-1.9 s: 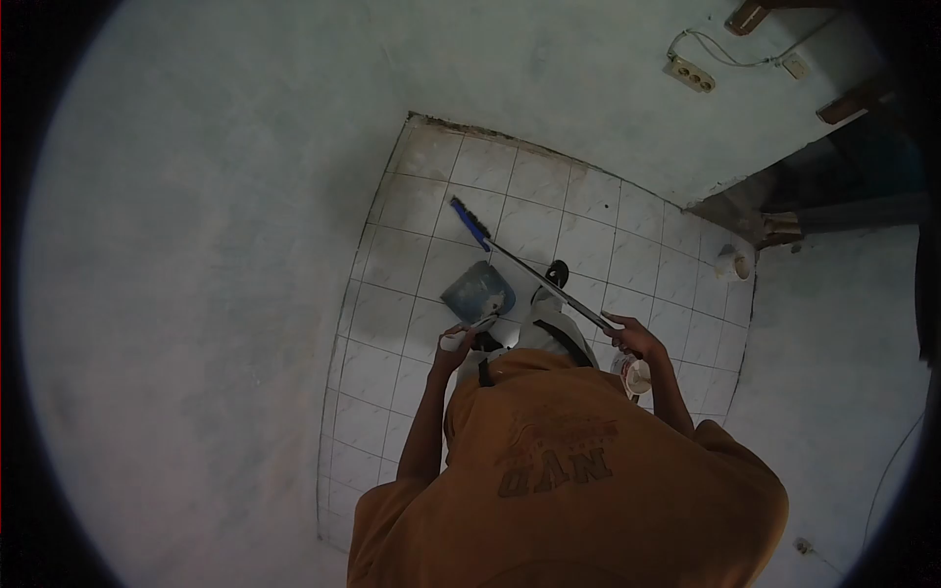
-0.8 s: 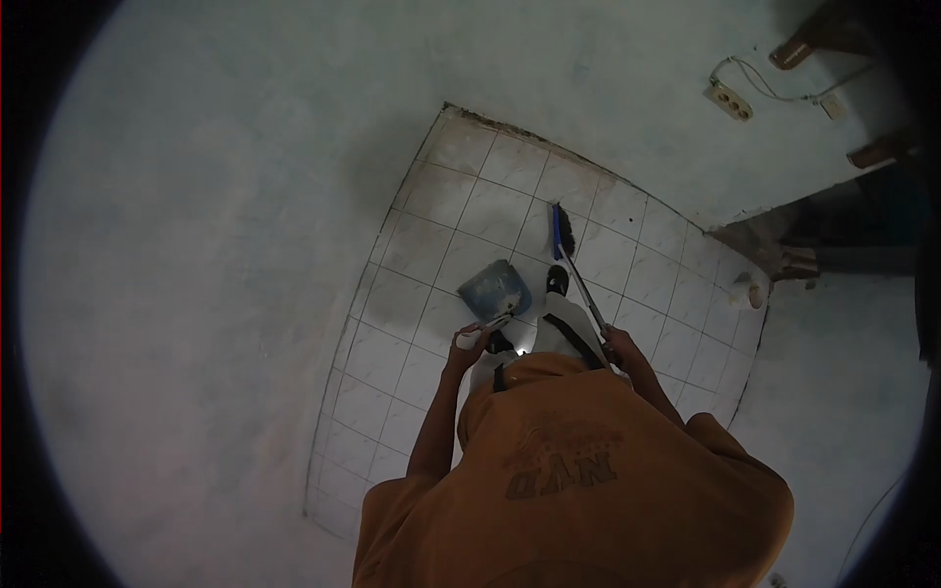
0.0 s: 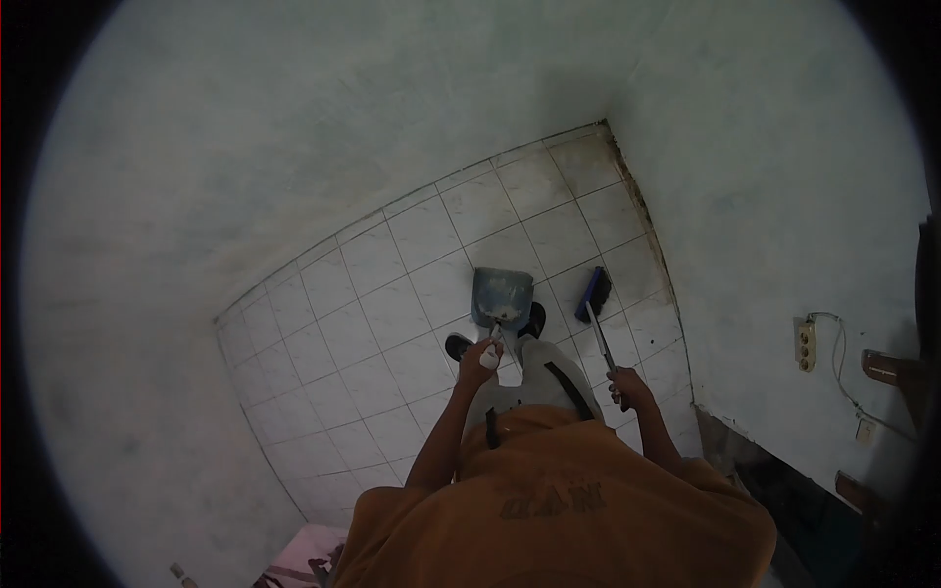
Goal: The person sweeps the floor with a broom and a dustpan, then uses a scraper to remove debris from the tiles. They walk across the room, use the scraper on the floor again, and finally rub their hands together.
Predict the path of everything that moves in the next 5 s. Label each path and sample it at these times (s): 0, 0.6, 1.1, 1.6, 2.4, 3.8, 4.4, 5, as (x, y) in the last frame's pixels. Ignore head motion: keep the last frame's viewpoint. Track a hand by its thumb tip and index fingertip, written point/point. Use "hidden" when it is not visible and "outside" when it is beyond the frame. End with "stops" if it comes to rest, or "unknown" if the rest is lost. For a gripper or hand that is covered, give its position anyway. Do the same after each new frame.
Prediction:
blue broom with black bristles: (591, 310) (591, 347) (582, 350) (585, 359) (608, 354) (618, 351) stops
blue plastic dustpan: (501, 297) (495, 342) (463, 372) (458, 394) (486, 382) (499, 377) stops
metal dustpan handle with white grip: (491, 348) (485, 386) (473, 399) (466, 422) (470, 412) (480, 408) (479, 413) (484, 416)
left hand: (501, 350)/(497, 348) (494, 384)/(491, 380) (483, 398)/(477, 394) (476, 419)/(476, 420) (467, 409)/(470, 412) (470, 406)/(472, 407) (468, 415)/(471, 414) (476, 417)/(478, 417)
right hand: (609, 378)/(610, 382) (612, 404)/(612, 405) (612, 394)/(614, 394) (606, 394)/(612, 400) (631, 413)/(631, 411) stops

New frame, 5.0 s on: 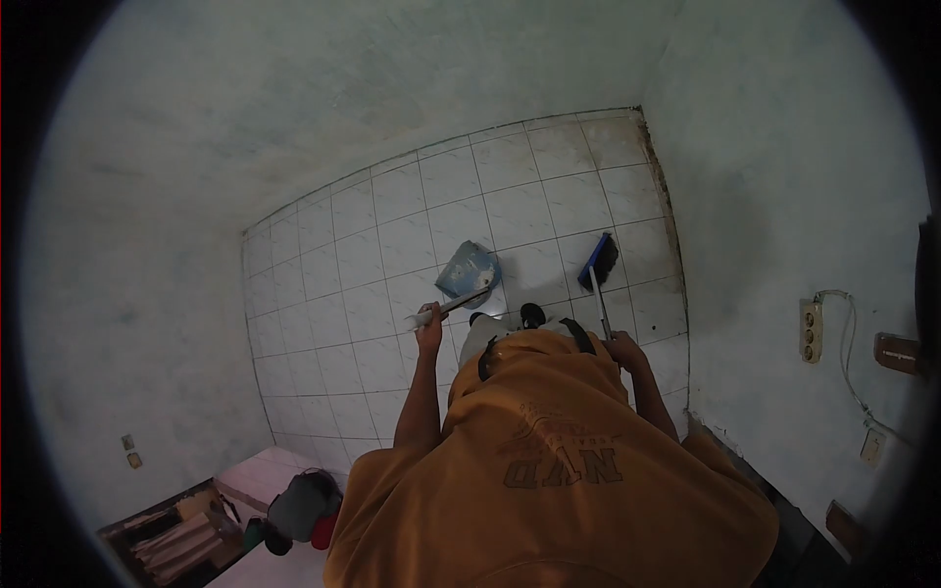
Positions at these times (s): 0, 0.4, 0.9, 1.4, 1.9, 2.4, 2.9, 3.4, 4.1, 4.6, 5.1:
blue broom with black bristles: (594, 278) (594, 278) (594, 282) (593, 282) (592, 281) (590, 280) (579, 271) (496, 226) (363, 253) (335, 261) (315, 232)
blue plastic dustpan: (469, 273) (471, 274) (471, 276) (469, 277) (468, 277) (464, 277) (450, 277) (409, 272) (358, 280) stops
metal dustpan handle with white grip: (444, 307) (452, 302) (446, 303) (447, 308) (445, 311) (443, 309) (439, 307) (414, 306) (384, 295) (375, 296) (377, 290)
left hand: (436, 305)/(439, 308) (453, 294)/(454, 297) (444, 293)/(445, 297) (444, 300)/(445, 304) (440, 305)/(442, 309) (440, 304)/(443, 308) (438, 302)/(442, 305) (419, 303)/(421, 305) (389, 297)/(386, 291) (378, 290)/(380, 289) (375, 281)/(377, 285)
right hand: (597, 343)/(603, 344) (594, 342)/(600, 342) (595, 346)/(597, 347) (595, 347)/(598, 346) (591, 346)/(597, 346) (591, 346)/(598, 346) (596, 323)/(601, 328) (519, 266)/(526, 265) (411, 236)/(417, 234) (385, 262)/(403, 241) (368, 214)/(376, 210)

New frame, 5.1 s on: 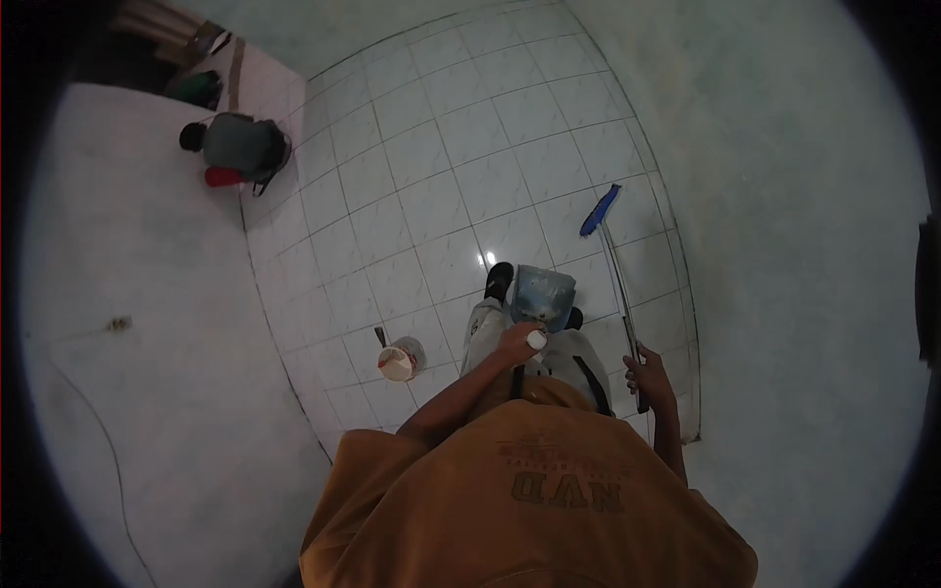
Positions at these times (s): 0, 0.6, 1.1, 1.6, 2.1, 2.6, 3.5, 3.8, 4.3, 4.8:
blue broom with black bristles: (607, 241) (576, 289) (551, 324) (537, 344) (511, 313) (521, 218) (497, 161) (462, 146) (456, 134) (490, 96)
blue plastic dustpan: (543, 297) (541, 320) (521, 337) (484, 343) (448, 312) (452, 274) (447, 188) (435, 181) (423, 161) (398, 126)
metal dustpan handle with white grip: (537, 337) (535, 359) (519, 381) (491, 386) (459, 361) (461, 307) (424, 216) (394, 192) (385, 179) (369, 112)
left hand: (548, 337)/(543, 332) (550, 361)/(542, 353) (526, 383)/(521, 379) (501, 384)/(497, 382) (469, 354)/(468, 353) (474, 305)/(461, 300) (431, 211)/(428, 211) (402, 190)/(401, 190) (388, 177)/(388, 179) (374, 103)/(375, 110)
right hand: (626, 360)/(630, 347) (628, 360)/(623, 354) (621, 382)/(622, 382) (599, 382)/(599, 384) (595, 282)/(568, 299) (604, 162)/(572, 199) (567, 124)/(536, 151) (478, 133)/(488, 141) (479, 113)/(485, 130) (494, 67)/(509, 81)

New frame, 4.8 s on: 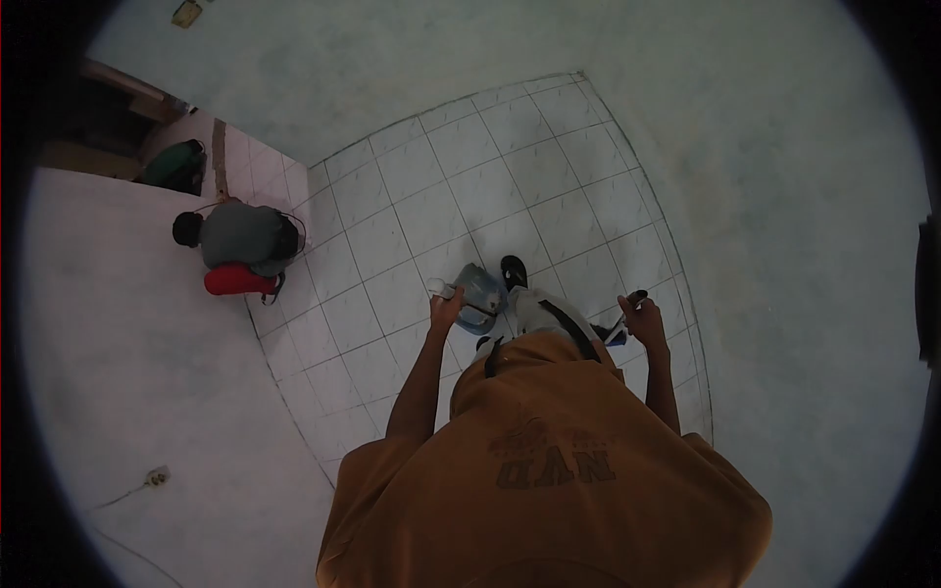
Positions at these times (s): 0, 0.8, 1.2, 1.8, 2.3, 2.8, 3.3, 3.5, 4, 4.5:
blue broom with black bristles: (616, 329) (628, 280) (606, 270) (576, 263) (563, 257) (559, 257) (564, 260) (570, 259) (567, 257) (509, 214)
blue plastic dustpan: (478, 298) (489, 208) (485, 179) (456, 164) (490, 231) stops
metal dustpan handle with white grip: (454, 295) (464, 240) (445, 213) (395, 168) (388, 175) (380, 181) (377, 173) (377, 171) (377, 121) (362, 59)
left hand: (461, 286)/(459, 290) (474, 235)/(469, 237) (454, 211)/(450, 212) (398, 155)/(397, 168) (396, 167)/(395, 171) (386, 173)/(385, 175) (383, 165)/(382, 171) (383, 164)/(382, 170) (378, 108)/(376, 112) (359, 35)/(352, 44)
right hand: (622, 298)/(629, 307) (624, 236)/(632, 246) (598, 229)/(609, 243) (537, 245)/(549, 250) (525, 255)/(535, 255) (520, 258)/(528, 255) (519, 260)/(527, 258) (521, 253)/(529, 254) (512, 253)/(519, 252) (461, 225)/(468, 229)

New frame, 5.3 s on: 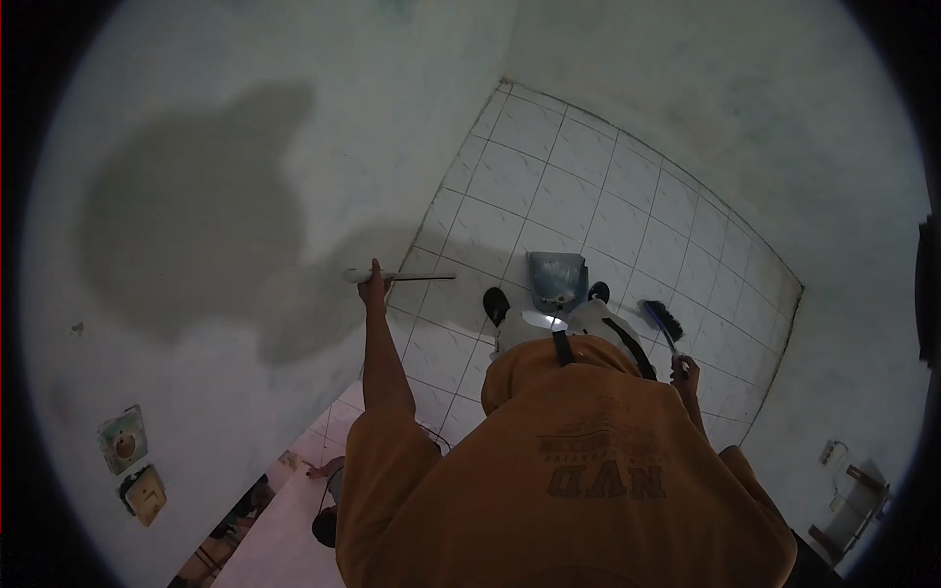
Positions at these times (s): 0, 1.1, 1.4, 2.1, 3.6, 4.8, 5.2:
blue broom with black bristles: (665, 329) (666, 323) (652, 277) (502, 216) (464, 204) stops
left hand: (377, 260)/(381, 269) (383, 286)/(363, 292) (443, 360)/(437, 360) unknown
right hand: (674, 358)/(674, 361) (731, 320)/(723, 326) (723, 263)/(717, 284) (462, 209)/(480, 199) (549, 331)/(557, 321) (636, 390)/(631, 392) (652, 426)/(640, 426)

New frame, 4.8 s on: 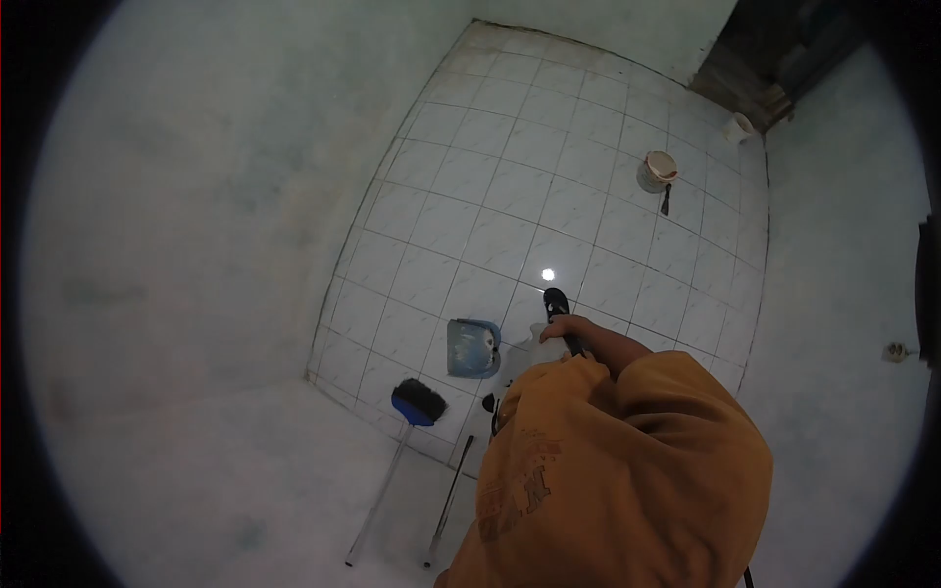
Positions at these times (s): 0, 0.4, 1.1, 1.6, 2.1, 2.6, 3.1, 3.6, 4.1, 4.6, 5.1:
left hand: (483, 437)/(488, 442) (491, 376)/(496, 386) (503, 259)/(495, 262) (522, 123)/(520, 128) (579, 67)/(577, 75) (569, 56)/(565, 58) (608, 22)/(604, 23) (651, 35)/(647, 37) (696, 51)/(692, 50) (727, 62)/(724, 61) (730, 65)/(727, 64)
right hand: (540, 341)/(552, 327) (593, 300)/(598, 303) (647, 293)/(646, 305) (637, 236)/(634, 247) (658, 176)/(652, 187) (690, 129)/(685, 138) (641, 115)/(635, 121) (677, 108)/(668, 114) (785, 10)/(784, 6) (805, 2)/(811, 2) (811, 7)/(817, 6)

